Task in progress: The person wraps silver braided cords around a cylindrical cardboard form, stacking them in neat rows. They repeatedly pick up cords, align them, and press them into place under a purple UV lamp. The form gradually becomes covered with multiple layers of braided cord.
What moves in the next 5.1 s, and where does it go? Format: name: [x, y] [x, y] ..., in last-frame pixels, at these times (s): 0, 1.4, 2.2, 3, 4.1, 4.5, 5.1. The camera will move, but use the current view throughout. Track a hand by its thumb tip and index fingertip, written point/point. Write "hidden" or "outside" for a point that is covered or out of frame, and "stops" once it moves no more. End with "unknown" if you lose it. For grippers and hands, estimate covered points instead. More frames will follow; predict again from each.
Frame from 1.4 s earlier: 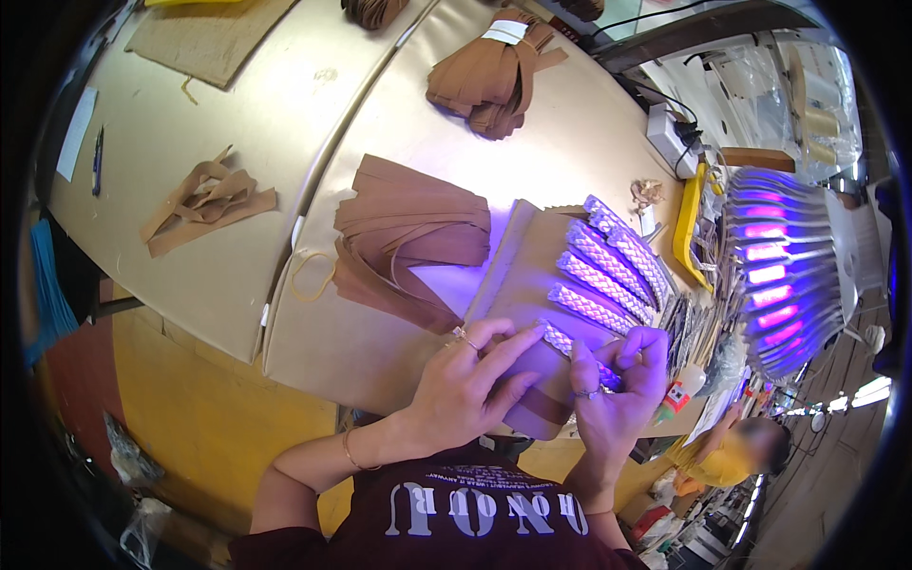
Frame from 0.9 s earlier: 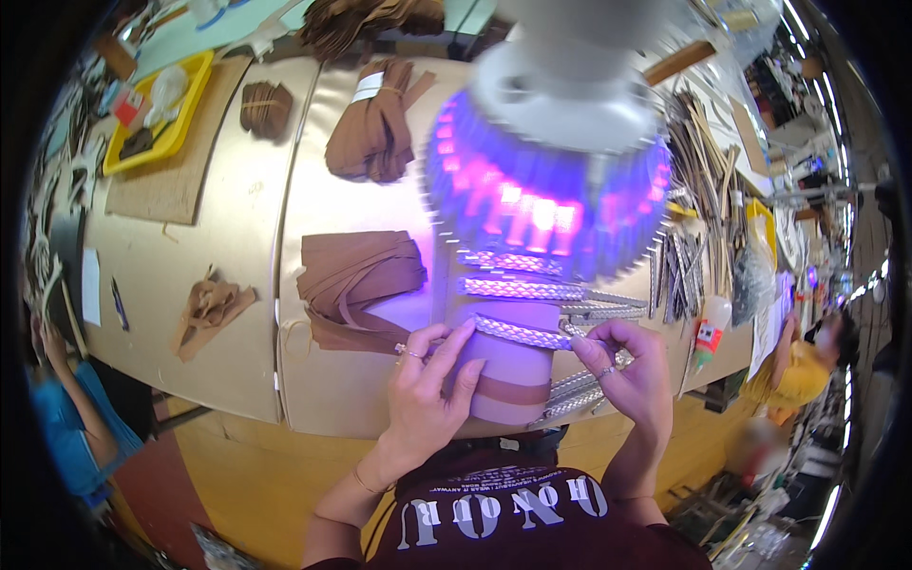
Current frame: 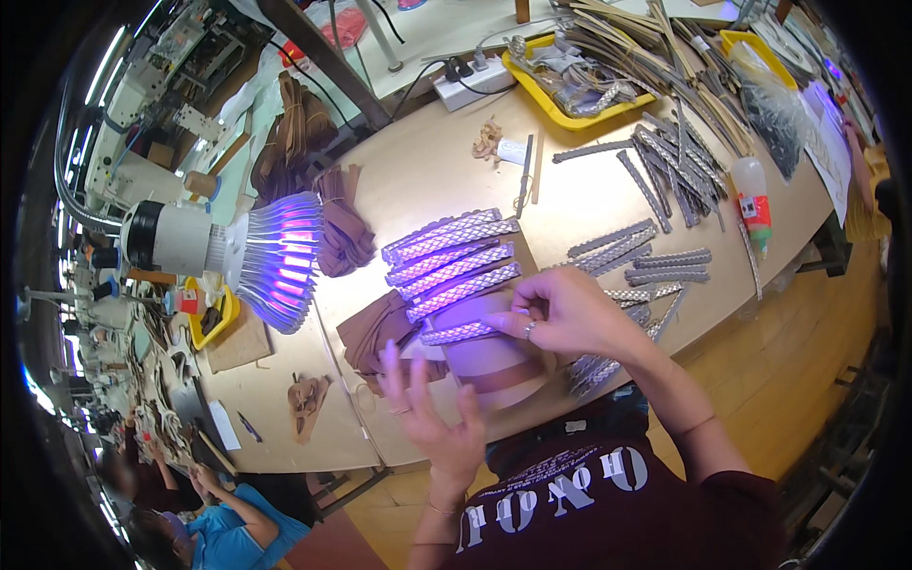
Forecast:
silver braided cord: [467, 331] [453, 273] hidden hidden hidden hidden hidden
brown fabric strip: [503, 378] [503, 378] [482, 370] [482, 328] stops
silver braided cord: hidden hidden hidden [604, 238] [587, 263] [586, 318] [487, 341]
left hand: [471, 380]/[423, 343] [396, 389]/[389, 355] [450, 372]/[444, 367] [435, 387]/[427, 378] [471, 397]/[468, 391] [601, 340]/[572, 293] [433, 354]/[431, 326]
right hand: [495, 323]/[531, 324] [516, 259]/[521, 265] [504, 357]/[517, 339] [621, 258]/[617, 242] [590, 261]/[590, 251] [607, 294]/[613, 286] [611, 261]/[609, 230]

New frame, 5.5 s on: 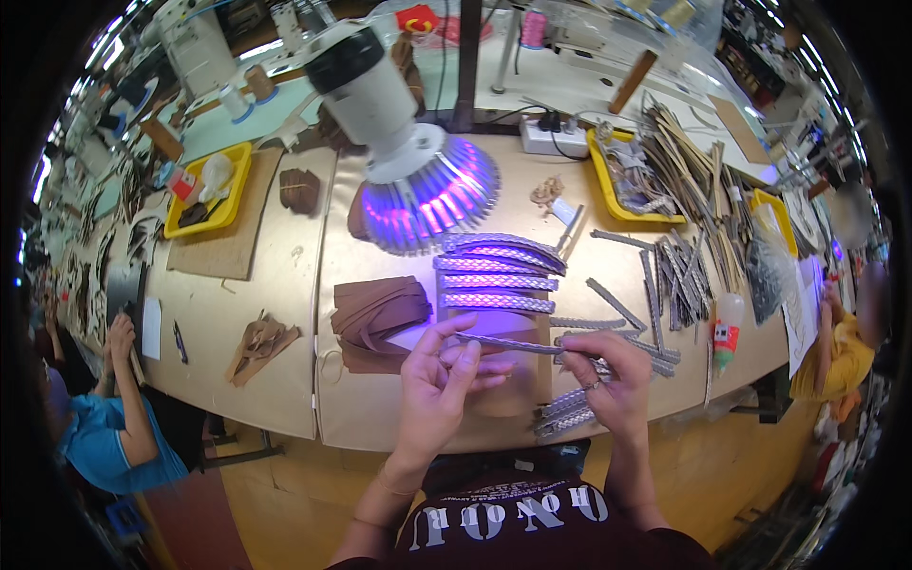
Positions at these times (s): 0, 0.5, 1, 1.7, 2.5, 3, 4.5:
silver braided cord: [507, 343] [518, 315] [520, 348] [502, 346] [506, 346] [527, 346] [502, 344]
left hand: [472, 345]/[472, 321] [466, 314]/[479, 295] [475, 385]/[465, 358] [500, 394]/[486, 360] [497, 390]/[479, 350] [481, 385]/[470, 352] [513, 404]/[484, 354]
right hand: [563, 358]/[561, 339] [554, 328]/[559, 304] [518, 343]/[521, 317] [505, 343]/[504, 311] [496, 343]/[500, 310] [537, 343]/[562, 346] [529, 337]/[535, 349]

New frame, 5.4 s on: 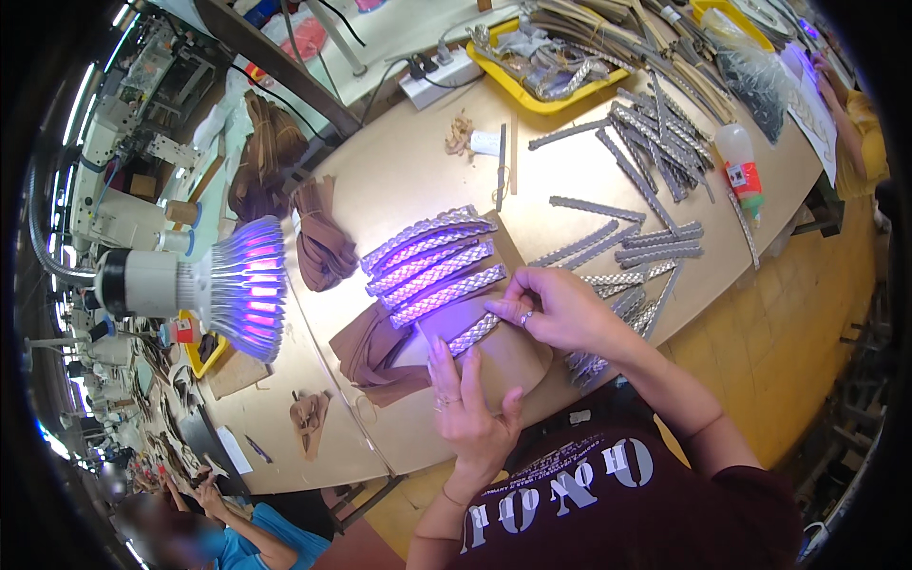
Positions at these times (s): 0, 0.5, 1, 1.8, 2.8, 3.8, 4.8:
silver braided cord: [477, 331] [449, 285] hidden hidden hidden hidden hidden
brown fabric strip: hidden hidden [418, 372] [404, 381] [474, 351] [471, 336] [471, 336]
left hand: [522, 381]/[468, 346] [503, 400]/[445, 387] [409, 381]/[398, 373] [411, 399]/[404, 393] [427, 363]/[395, 345] [416, 373]/[412, 360] [420, 389]/[417, 377]
right hand: [492, 310]/[516, 310] [501, 258]/[516, 273] [530, 274]/[551, 269] [463, 399]/[454, 378] [499, 355]/[518, 343] [601, 239]/[609, 225] [660, 244]/[661, 229]

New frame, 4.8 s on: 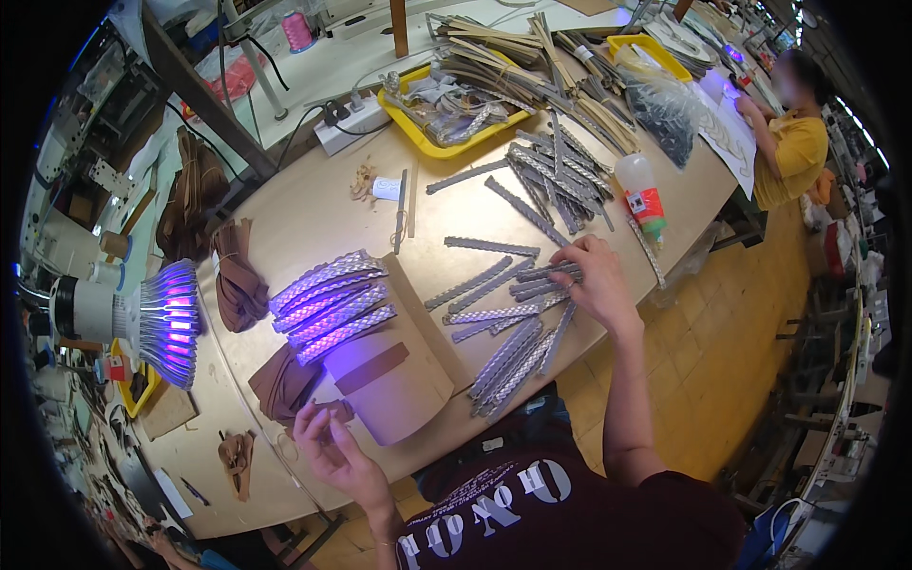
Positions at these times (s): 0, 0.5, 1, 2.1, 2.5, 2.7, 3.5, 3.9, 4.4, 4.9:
silver braided cord: [549, 271] [553, 252] [401, 389] [339, 328] [346, 325] [353, 340] [379, 373] stops
left hand: [333, 424]/[328, 412] [341, 436]/[331, 423] [372, 400]/[382, 391] [296, 365]/[293, 333] [327, 387]/[320, 374] [381, 412]/[371, 395] [401, 407]/[370, 390] [411, 409]/[378, 388] stops
right hand: [559, 274]/[560, 261] [552, 259]/[555, 254] [427, 387]/[416, 353] [408, 312]/[389, 304] [360, 316]/[349, 276] [339, 321]/[327, 319] [372, 375]/[351, 349] [374, 370]/[354, 342] [374, 367]/[361, 339] [371, 367]/[363, 344]

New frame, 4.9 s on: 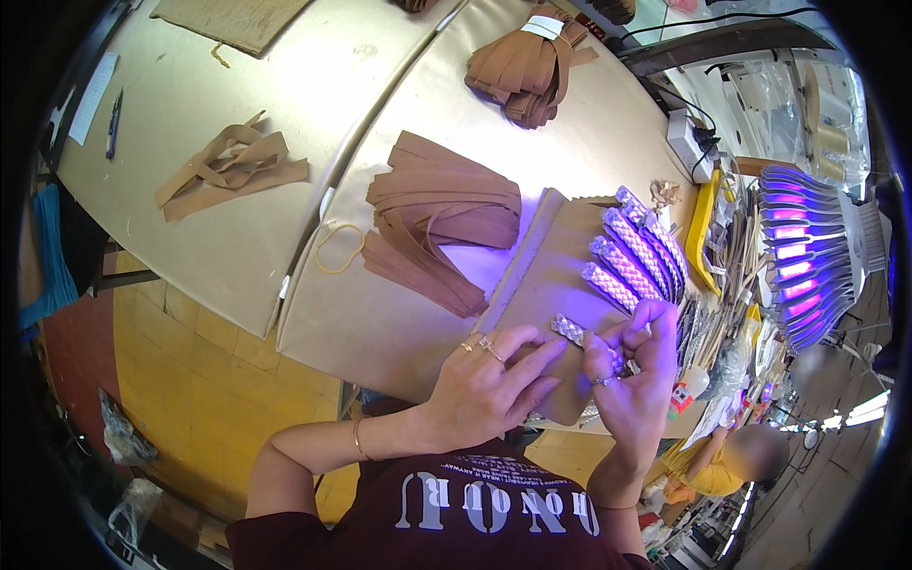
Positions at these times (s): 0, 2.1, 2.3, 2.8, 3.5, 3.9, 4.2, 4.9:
silver braided cord: [591, 343] [568, 333] [573, 338] [568, 331] [600, 323] hidden hidden hidden
brown fabric strip: hidden hidden hidden hidden hidden [432, 279] [417, 267] [432, 274]
left hand: [546, 381]/[558, 343] [540, 403]/[567, 353] [540, 408]/[572, 351] [548, 407]/[566, 343] [540, 409]/[546, 369] [423, 291]/[428, 271] [445, 289]/[461, 271] [410, 253]/[415, 246]
right hand: [591, 336]/[625, 327] [594, 345]/[577, 358] [602, 350]/[582, 362] [593, 341]/[568, 344] [628, 345]/[609, 341] [655, 323]/[644, 344] [540, 407]/[562, 401] [422, 344]/[439, 315]

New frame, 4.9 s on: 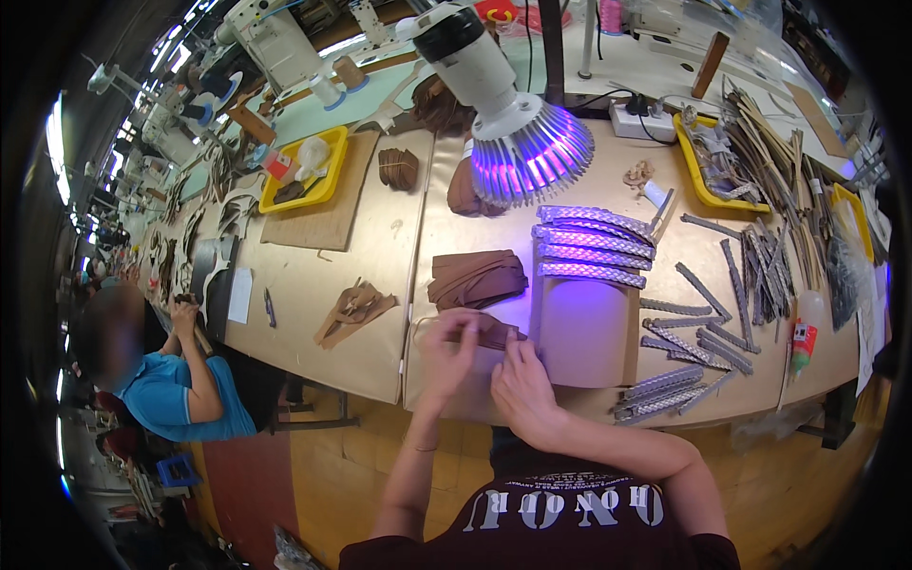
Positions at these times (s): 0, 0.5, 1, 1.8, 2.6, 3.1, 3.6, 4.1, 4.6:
brown fabric strip: [489, 332] [470, 373] [594, 365] [586, 311] stops
left hand: [469, 323]/[471, 319] [437, 378]/[439, 373] [574, 336]/[587, 310] [525, 305]/[514, 291] [522, 383]/[500, 360] [522, 382]/[490, 364] [523, 394]/[503, 378] [539, 403]/[521, 384] [537, 392]/[511, 378]
right hand: [507, 386]/[516, 362] [489, 418]/[494, 381] [618, 363]/[605, 376] [631, 318]/[630, 288] [725, 288]/[724, 281] [753, 255]/[753, 251] [755, 276]/[758, 274] [744, 354]/[748, 346] [732, 336]/[736, 331]

